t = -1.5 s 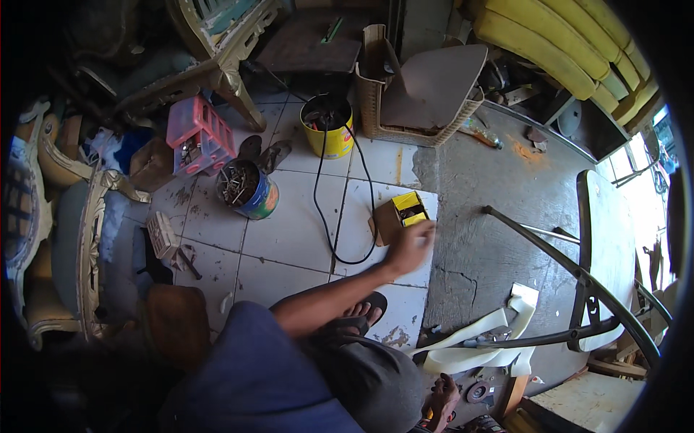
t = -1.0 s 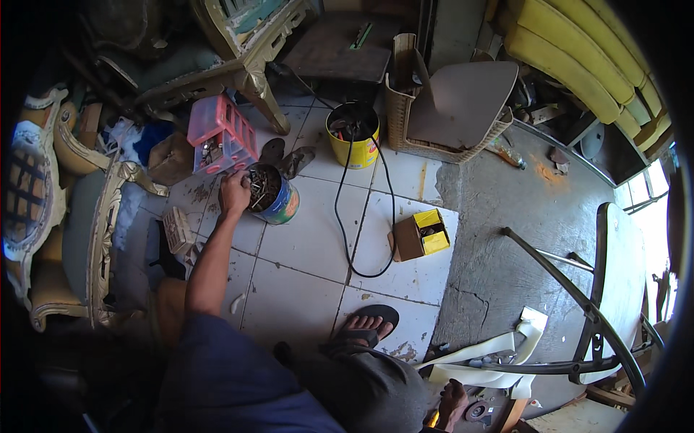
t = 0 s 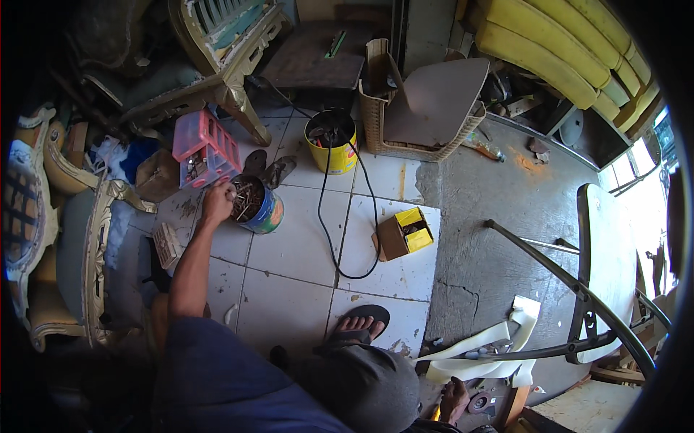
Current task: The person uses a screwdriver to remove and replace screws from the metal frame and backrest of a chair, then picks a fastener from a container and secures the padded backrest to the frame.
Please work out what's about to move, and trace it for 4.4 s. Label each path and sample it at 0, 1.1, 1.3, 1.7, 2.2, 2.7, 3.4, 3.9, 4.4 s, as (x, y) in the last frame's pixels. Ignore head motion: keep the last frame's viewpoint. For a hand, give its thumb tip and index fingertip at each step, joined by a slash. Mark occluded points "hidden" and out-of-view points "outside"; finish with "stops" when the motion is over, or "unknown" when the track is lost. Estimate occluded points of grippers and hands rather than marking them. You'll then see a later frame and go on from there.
metal folding chair with padded backrest: (603, 279) (603, 279) (603, 279) (603, 279) (603, 279) (603, 279) (603, 279) (603, 279) (619, 280)
long thin metal nail: hidden hidden hidden hidden hidden (321, 207) (503, 335) (606, 381) hidden
left hand: (232, 193)/(232, 189) (223, 180)/(222, 179) (230, 200)/(231, 198) (225, 202)/(226, 200) (218, 187)/(220, 184) (295, 208)/(299, 210) (537, 299)/(530, 294) unknown
right hand: (452, 384)/(453, 379) (451, 382)/(453, 377) (452, 382)/(454, 377) (449, 382)/(451, 376) (449, 381)/(450, 375) (464, 362)/(467, 354) (496, 356)/(500, 345) (584, 391)/(596, 381) (626, 386)/(631, 371)

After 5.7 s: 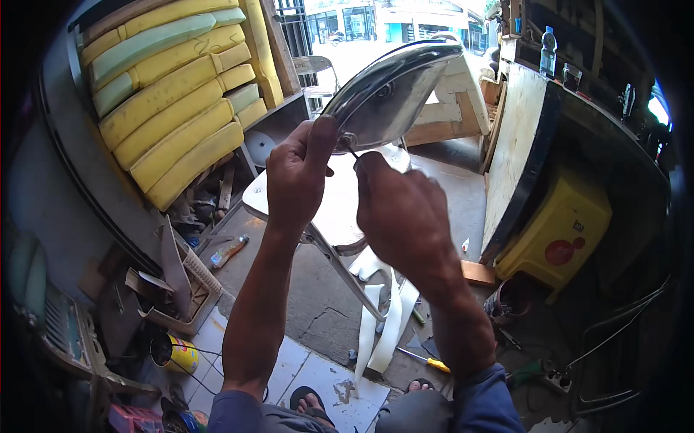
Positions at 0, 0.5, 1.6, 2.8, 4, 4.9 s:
metal folding chair with padded backrest: (342, 184) (345, 189) (367, 161) (347, 191) (263, 192) (250, 190)
left hand: (318, 118)/(337, 128) (327, 122)/(344, 136) (305, 118)/(329, 145) (301, 118)/(328, 150) (139, 72)/(163, 61) (266, 33)/(258, 49)
right hand: (361, 174)/(362, 176) (376, 172)/(371, 173) (347, 182)/(351, 179) (372, 178)/(374, 172) (364, 87)/(356, 91) (326, 79)/(308, 87)

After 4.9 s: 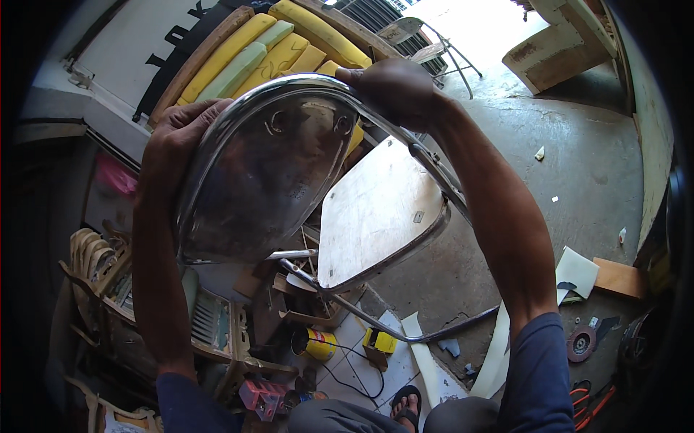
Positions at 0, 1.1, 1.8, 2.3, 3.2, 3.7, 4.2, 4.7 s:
metal folding chair with padded backrest: (352, 206) (342, 209) (347, 210) (345, 206) (357, 211) (378, 219) (396, 225) (316, 230)
left hand: (214, 104)/(230, 112) (214, 110)/(224, 126) (247, 161)/(258, 122) (229, 167)/(257, 125) (214, 173)/(235, 123) unknown
right hand: (342, 78)/(339, 92) (337, 71)/(341, 105) (338, 116)/(332, 100) (338, 121)/(332, 105) (344, 117)/(341, 94) (543, 404)/(544, 402) (564, 334)/(566, 329) (358, 160)/(351, 142)

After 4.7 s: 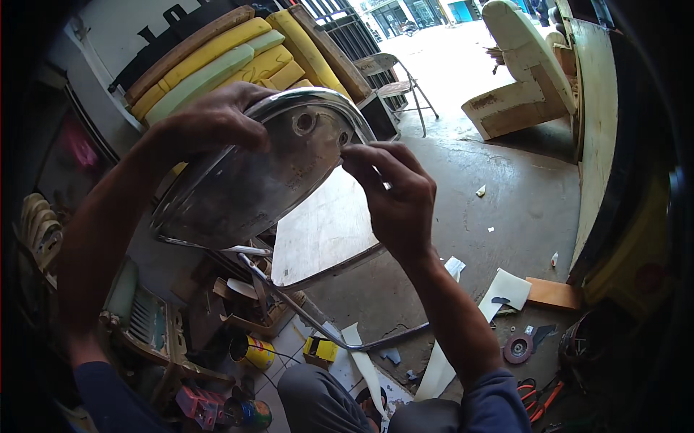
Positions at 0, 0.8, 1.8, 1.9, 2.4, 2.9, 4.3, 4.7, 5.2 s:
metal folding chair with padded backrest: (309, 216) (291, 224) (297, 225) (300, 224) (296, 227) (293, 228) (342, 223) (332, 232) (304, 224)
yellow-handled screwdriver: (486, 392) (486, 392) (486, 392) (486, 392) (486, 392) (486, 392) (486, 392) (503, 367) (405, 196)
left hand: (260, 149)/(293, 115) (274, 148)/(303, 123) (280, 147)/(305, 126) (281, 148)/(305, 125) (285, 146)/(308, 122) (291, 143)/(313, 122) (259, 126)/(276, 105) (263, 138)/(291, 117) (262, 148)/(296, 123)
right hand: (353, 166)/(351, 150) (337, 130)/(327, 113) (327, 126)/(321, 108) (330, 127)/(323, 108) (328, 124)/(326, 115) (330, 122)/(326, 117) (495, 406)/(502, 398) (522, 369)/(524, 364) (434, 241)/(451, 205)

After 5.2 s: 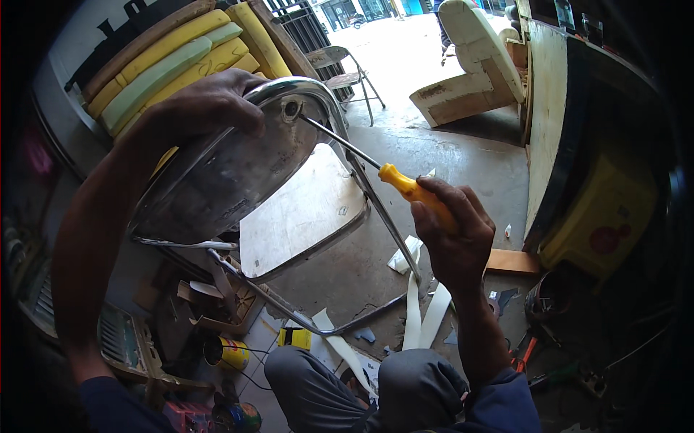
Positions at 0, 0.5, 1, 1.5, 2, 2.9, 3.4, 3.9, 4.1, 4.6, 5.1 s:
metal folding chair with padded backrest: (287, 206) (288, 204) (285, 205) (282, 204) (282, 205) (282, 205) (282, 208) (277, 207) (291, 205) (291, 205) (293, 192)
yellow-handled screwdriver: (386, 172) (388, 161) (407, 149) (394, 149) (397, 137) (392, 142) (391, 149) (446, 176) (478, 235) (520, 298) (542, 256)
left hand: (249, 133)/(275, 111) (254, 131)/(276, 110) (255, 134)/(279, 115) (261, 133)/(282, 115) (260, 134)/(281, 116) (259, 133)/(281, 114) (263, 133)/(285, 114) (284, 127)/(296, 86) (290, 100)/(286, 67) (205, 34)/(212, 30) (204, 181)/(180, 142)
right hand: (411, 210)/(424, 178) (417, 190)/(427, 163) (443, 174)/(446, 148) (426, 175)/(433, 151) (428, 169)/(431, 141) (448, 157)/(454, 132) (446, 156)/(446, 133) (507, 185)/(492, 174) (526, 250)/(510, 240) (546, 319)/(534, 311) (546, 282)/(542, 269)

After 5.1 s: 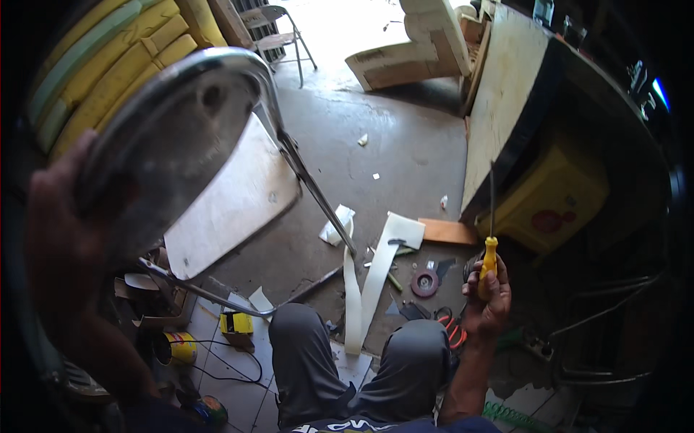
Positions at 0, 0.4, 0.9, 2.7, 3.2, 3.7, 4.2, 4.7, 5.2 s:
metal folding chair with padded backrest: (217, 189) (182, 233) (175, 250) (235, 194) (248, 182) (253, 182) (252, 184) (203, 188) (244, 186)
yellow-handled screwdriver: (491, 242) (549, 88) (501, 52) (445, 44) (470, 31) (481, 39) (481, 42) (427, 60) (385, 311)
white foam strip: (261, 301) (261, 301) (261, 301) (261, 301) (261, 301) (281, 354) hidden hidden hidden
left hand: (112, 190)/(82, 144) (198, 414)/(172, 388) outside/(185, 432) unknown
right hand: (495, 269)/(490, 254) (499, 114)/(465, 86) (495, 96)/(428, 124) (392, 54)/(380, 43) (444, 58)/(429, 50) (408, 83)/(426, 48) (403, 89)/(419, 50) (369, 73)/(371, 71) (372, 334)/(382, 314)

